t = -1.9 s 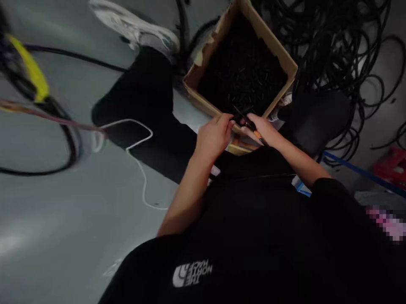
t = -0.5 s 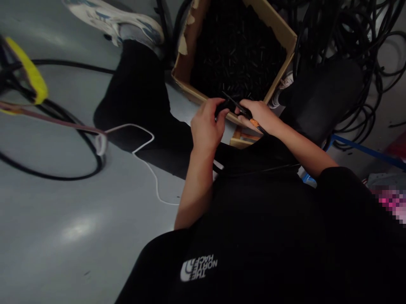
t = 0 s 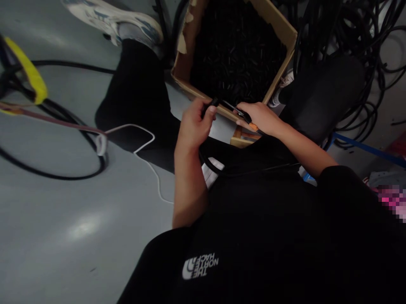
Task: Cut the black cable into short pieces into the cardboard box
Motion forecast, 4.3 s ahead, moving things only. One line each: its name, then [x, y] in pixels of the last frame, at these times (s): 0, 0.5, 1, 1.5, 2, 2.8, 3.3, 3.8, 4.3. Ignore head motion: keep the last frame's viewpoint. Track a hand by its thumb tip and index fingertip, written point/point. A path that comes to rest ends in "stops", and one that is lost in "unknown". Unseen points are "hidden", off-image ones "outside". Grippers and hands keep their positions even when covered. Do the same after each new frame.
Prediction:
black cable length: [213, 103] [219, 104] [225, 105] [219, 103] [221, 104] [224, 104] [210, 99] [227, 106] [229, 104]

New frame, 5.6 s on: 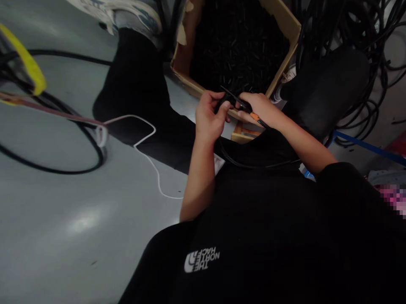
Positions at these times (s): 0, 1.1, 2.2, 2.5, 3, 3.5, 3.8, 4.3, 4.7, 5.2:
black and orange scissors: [245, 106] [242, 109] [250, 111] [250, 109] [252, 111] [256, 106] [258, 110] [256, 114] [254, 114] [254, 117]
black cable length: [225, 100] [226, 105] [231, 112] [231, 109] [233, 111] [226, 122] [224, 105] [238, 110] [232, 107] [233, 113]
left hand: [230, 99]/[225, 98] [234, 103]/[222, 106] [243, 109]/[229, 110] [242, 104]/[230, 107] [237, 99]/[232, 111] [228, 96]/[240, 112] [231, 102]/[236, 110] [247, 107]/[241, 114] [240, 104]/[229, 104] [237, 112]/[228, 112]
right hand: [237, 113]/[236, 109] [236, 112]/[234, 107] [239, 117]/[244, 117] [239, 117]/[245, 115] [242, 117]/[243, 113] [238, 114]/[241, 107] [240, 120]/[242, 114] [245, 122]/[250, 118] [244, 118]/[245, 116] [244, 119]/[244, 116]

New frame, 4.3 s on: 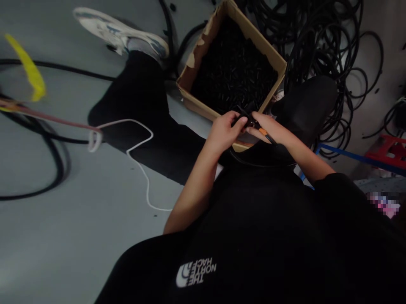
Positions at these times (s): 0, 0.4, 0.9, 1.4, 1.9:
black and orange scissors: [254, 123] [252, 123] [252, 126] [257, 122] [256, 143]
black cable length: [239, 119] [232, 117] [235, 121] [227, 128] [226, 121]
left hand: [247, 116]/[241, 123] [240, 115]/[229, 115] [240, 118]/[229, 121] [232, 105]/[230, 114] [217, 93]/[217, 101]
right hand: [244, 130]/[249, 126] [243, 126]/[244, 126] [243, 127]/[243, 126] [248, 125]/[247, 123] [243, 152]/[245, 147]

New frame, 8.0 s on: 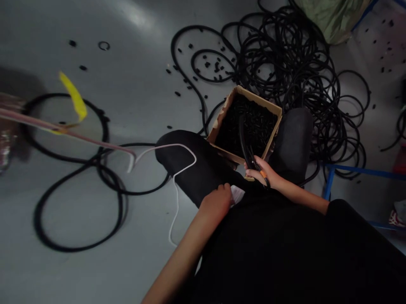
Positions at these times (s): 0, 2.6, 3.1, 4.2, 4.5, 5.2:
black and orange scissors: [257, 167] [264, 143] [260, 144] [260, 147] [263, 143] [256, 145]
black cable length: [244, 142] [231, 126] [244, 142] [244, 142] [241, 139] [242, 140]
left hand: [228, 200]/[227, 194] [231, 135]/[229, 133] [244, 145]/[245, 142] [248, 140]/[244, 147] [246, 139]/[242, 137] [248, 140]/[243, 141]
right hand: [243, 172]/[247, 166] [254, 146]/[253, 143] [252, 146]/[252, 146] [256, 151]/[255, 149] [255, 147]/[255, 146] [248, 149]/[249, 148]

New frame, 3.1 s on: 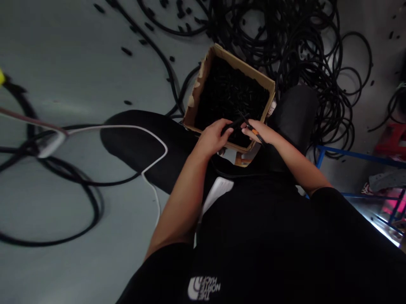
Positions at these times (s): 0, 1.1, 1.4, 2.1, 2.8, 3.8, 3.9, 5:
black cable length: [231, 125] [231, 125] [228, 120] [228, 122] [226, 118] [232, 125] stops
left hand: [232, 129]/[233, 125] [236, 123]/[232, 131] [234, 121]/[228, 118] [236, 123]/[230, 123] [230, 118]/[227, 122] [241, 126]/[236, 124] [241, 125]/[237, 125] [241, 130]/[232, 127]

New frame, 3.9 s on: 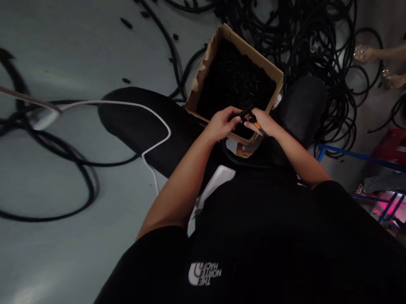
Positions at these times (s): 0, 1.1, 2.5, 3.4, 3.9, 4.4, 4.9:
black and orange scissors: [252, 119] [253, 121] [252, 122] [248, 153] [241, 162] [237, 166] [237, 166]
black cable length: [236, 114] [236, 117] [235, 120] [225, 129] [221, 136] [208, 142] [206, 142]
left hand: [246, 116]/[240, 115] [245, 120]/[235, 117] [246, 126]/[238, 115] [231, 113]/[225, 108] [228, 120]/[223, 114] [214, 127]/[209, 120] [209, 118]/[211, 120]
right hand: [244, 124]/[243, 120] [249, 126]/[248, 123] [244, 126]/[243, 122] [236, 162]/[237, 150] [233, 173]/[227, 157] [228, 176]/[221, 160] [228, 176]/[220, 161]

